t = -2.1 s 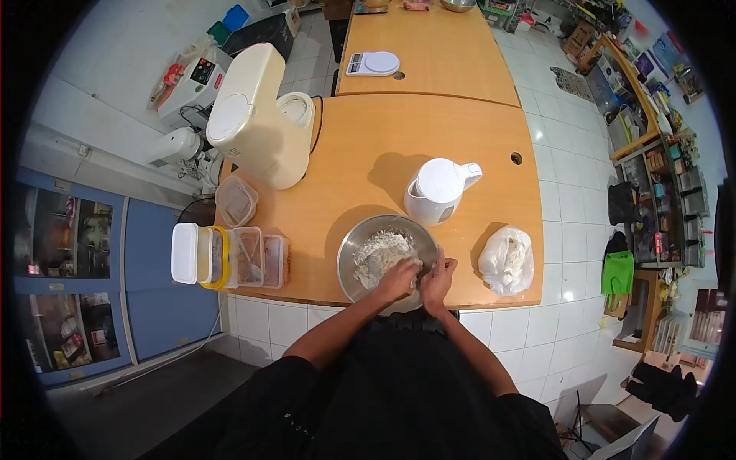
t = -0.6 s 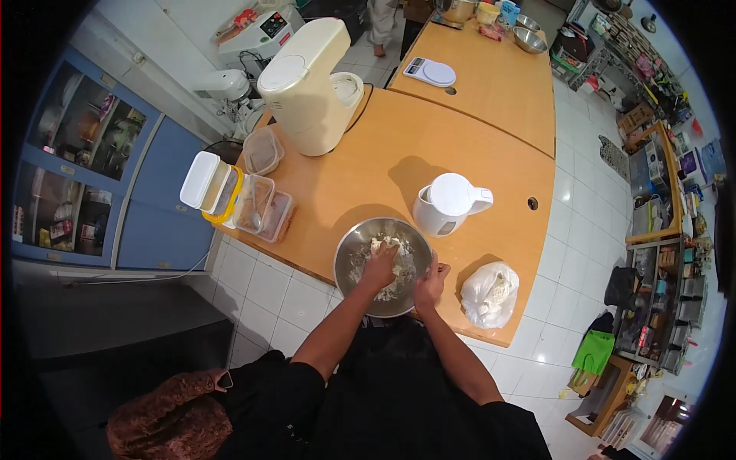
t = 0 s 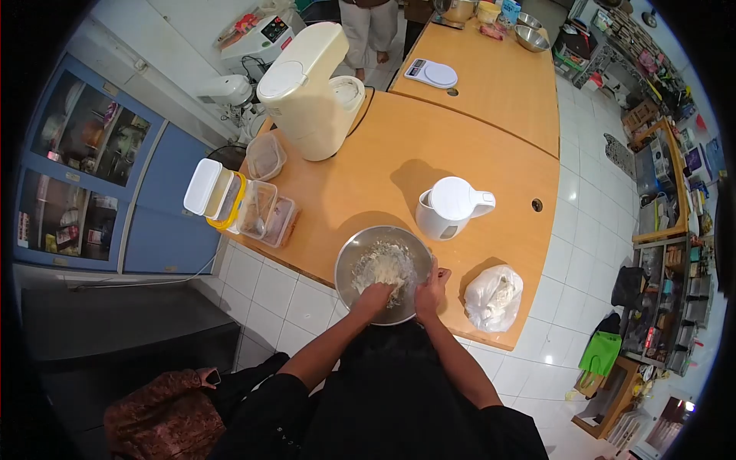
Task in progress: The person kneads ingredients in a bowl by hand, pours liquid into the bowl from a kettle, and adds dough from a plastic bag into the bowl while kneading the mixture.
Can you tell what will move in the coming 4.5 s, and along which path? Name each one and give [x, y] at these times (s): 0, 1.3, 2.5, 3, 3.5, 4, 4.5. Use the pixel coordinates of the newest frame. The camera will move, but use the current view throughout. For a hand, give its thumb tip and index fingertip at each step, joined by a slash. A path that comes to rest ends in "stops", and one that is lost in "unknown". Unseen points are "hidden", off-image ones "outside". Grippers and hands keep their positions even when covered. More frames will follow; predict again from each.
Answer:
left hand: [384, 297]/[395, 285] [385, 297]/[396, 267] [372, 269]/[373, 248] [384, 298]/[395, 275] [381, 273]/[392, 252] [386, 311]/[394, 288] [390, 290]/[403, 261]

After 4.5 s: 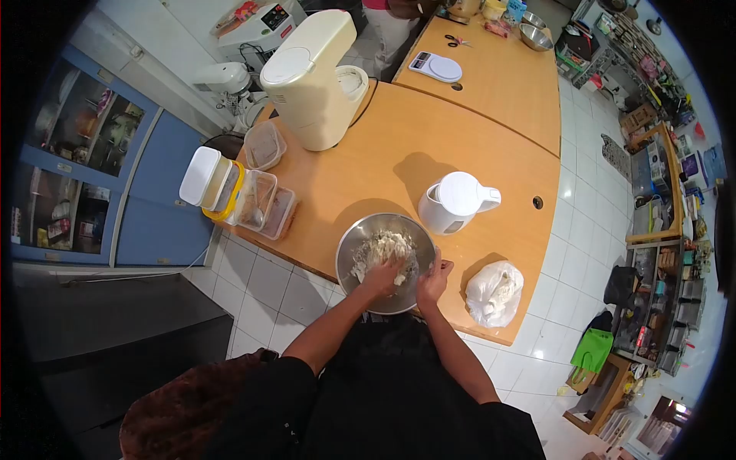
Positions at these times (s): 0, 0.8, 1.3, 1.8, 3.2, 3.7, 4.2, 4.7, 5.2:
lump of floury dough: [388, 254] [389, 250] [390, 264] [394, 249] [389, 253] [398, 248] [390, 259] [399, 237] [393, 254]
left hand: [392, 285]/[406, 255] [396, 275]/[398, 253] [387, 289]/[399, 277] [389, 273]/[400, 251] [385, 292]/[397, 277] [389, 260]/[400, 234] [391, 282]/[401, 273] [384, 260]/[400, 233] [394, 294]/[401, 267]

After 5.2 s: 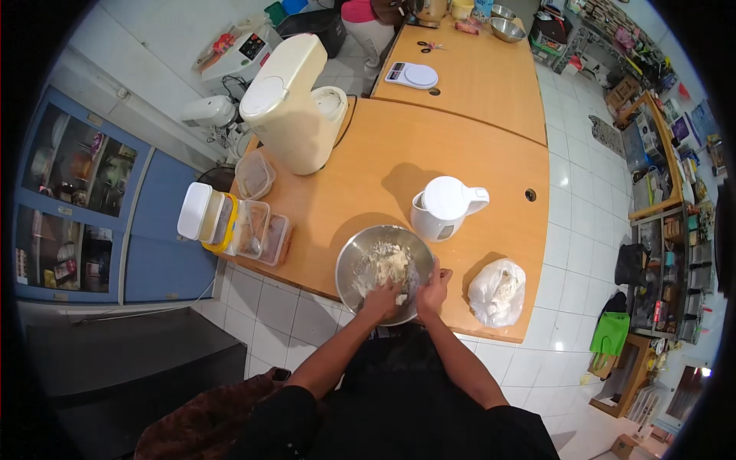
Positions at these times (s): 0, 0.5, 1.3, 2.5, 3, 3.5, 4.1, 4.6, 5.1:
lump of floury dough: [390, 267] [393, 266] [389, 270] [390, 259] [387, 260] [390, 259] [388, 272] [388, 247] [388, 265]
left hand: [395, 305]/[400, 278] [385, 280]/[386, 249] [384, 295]/[392, 279] [380, 280]/[395, 258] [383, 290]/[393, 270] [387, 288]/[397, 263] [390, 307]/[400, 295] [389, 293]/[396, 264] [386, 293]/[395, 275]

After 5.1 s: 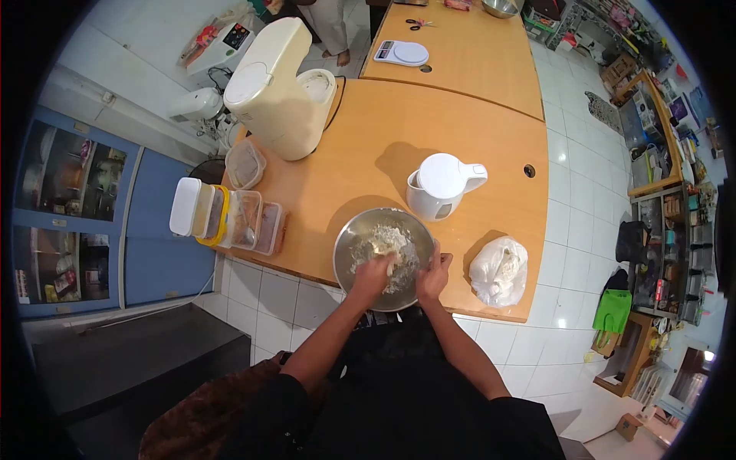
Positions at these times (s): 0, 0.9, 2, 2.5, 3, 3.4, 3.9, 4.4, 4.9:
steel mixing bowl: [384, 259] [385, 257] [383, 259] [383, 261] [383, 257] [384, 256] [381, 260] [378, 272] [380, 277]
lump of floury dough: [385, 247] [391, 263] [387, 245] [386, 265] [373, 256] [383, 247] [375, 246] [375, 256] [385, 276]
left hand: [385, 277]/[393, 258] [394, 290]/[396, 265] [389, 263]/[395, 241] [383, 286]/[392, 272] [377, 285]/[384, 261] [379, 279]/[389, 254] [379, 270]/[381, 237] [375, 280]/[384, 251] [398, 314]/[398, 291]
right hand: [428, 270]/[438, 242] [432, 265]/[438, 239] [428, 267]/[435, 240] [428, 267]/[435, 241] [427, 269]/[437, 245] [428, 274]/[441, 258] [412, 282]/[433, 268] [414, 240]/[417, 237] [425, 260]/[429, 263]

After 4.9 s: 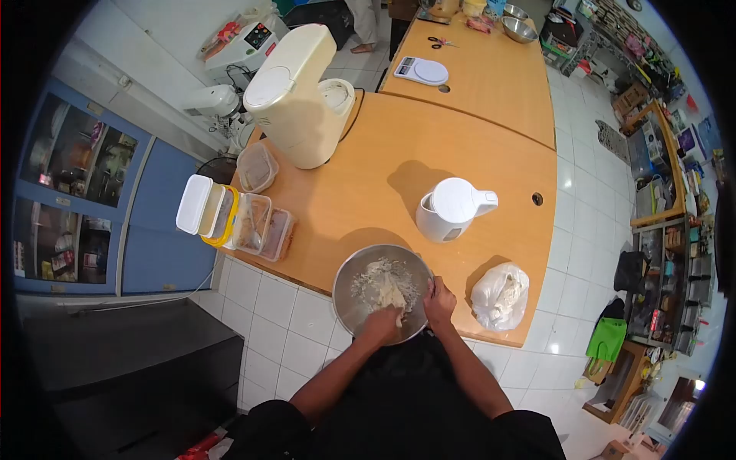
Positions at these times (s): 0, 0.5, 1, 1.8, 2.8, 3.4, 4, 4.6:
steel mixing bowl: [384, 294] [388, 280] [388, 276] [392, 277] [392, 273] stops
lump of floury dough: [389, 293] [393, 266] [393, 272] [389, 261] [395, 264] [400, 262] [399, 261] [400, 270]
left hand: [399, 332]/[401, 309] [397, 297]/[400, 274] [387, 294]/[396, 277] [390, 302]/[409, 285] [386, 296]/[398, 272] [389, 282]/[410, 260] [389, 283]/[411, 259] [392, 281]/[406, 273]

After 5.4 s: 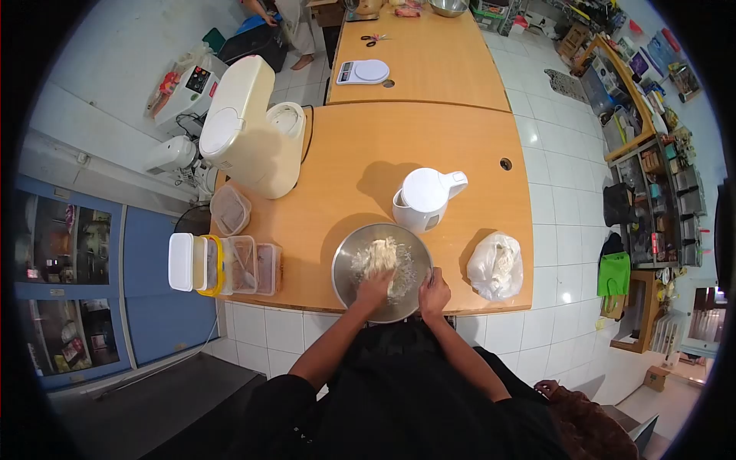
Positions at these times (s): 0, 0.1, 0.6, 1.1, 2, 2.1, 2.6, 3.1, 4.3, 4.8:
lump of floury dough: [381, 258] [380, 264] [379, 263] [384, 272] stops
white electric kettle: [424, 199] [424, 199] [424, 199] [424, 199] [424, 199] [424, 199] [423, 199] [430, 209] [429, 227] [428, 228]
left hand: [385, 291]/[391, 270] [388, 299]/[395, 276] [376, 287]/[386, 260] [385, 297]/[393, 278] [374, 288]/[378, 269] stops
right hand: [428, 271]/[431, 274] [428, 272]/[431, 275] [427, 273]/[429, 275] [428, 274]/[431, 277] [467, 194]/[456, 196] [470, 177]/[450, 181] [465, 173]/[444, 171] [473, 183]/[458, 183] [473, 206]/[449, 208] [465, 213]/[441, 216]

